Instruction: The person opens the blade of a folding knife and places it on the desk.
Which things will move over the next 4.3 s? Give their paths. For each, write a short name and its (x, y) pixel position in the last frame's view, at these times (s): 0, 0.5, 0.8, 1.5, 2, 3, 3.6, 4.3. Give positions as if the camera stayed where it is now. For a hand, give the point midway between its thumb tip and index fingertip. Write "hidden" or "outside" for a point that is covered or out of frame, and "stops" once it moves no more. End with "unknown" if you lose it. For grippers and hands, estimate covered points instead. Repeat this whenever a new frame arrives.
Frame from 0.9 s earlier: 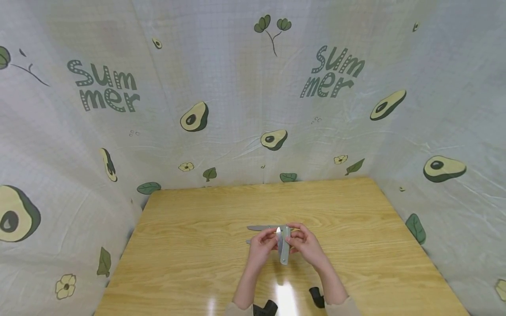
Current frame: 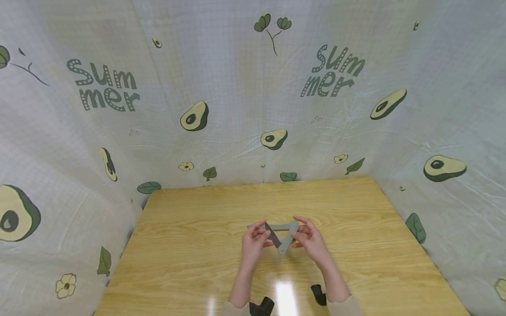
light green folding knife: (283, 242) (283, 238) (281, 233) (280, 227) (280, 226) (271, 235) (271, 248) (273, 254)
left hand: (270, 230) (263, 226) (258, 225) (256, 225) (254, 227) (246, 237) (247, 253) (251, 262)
right hand: (295, 227) (299, 225) (303, 224) (306, 223) (307, 224) (301, 236) (302, 251) (300, 258)

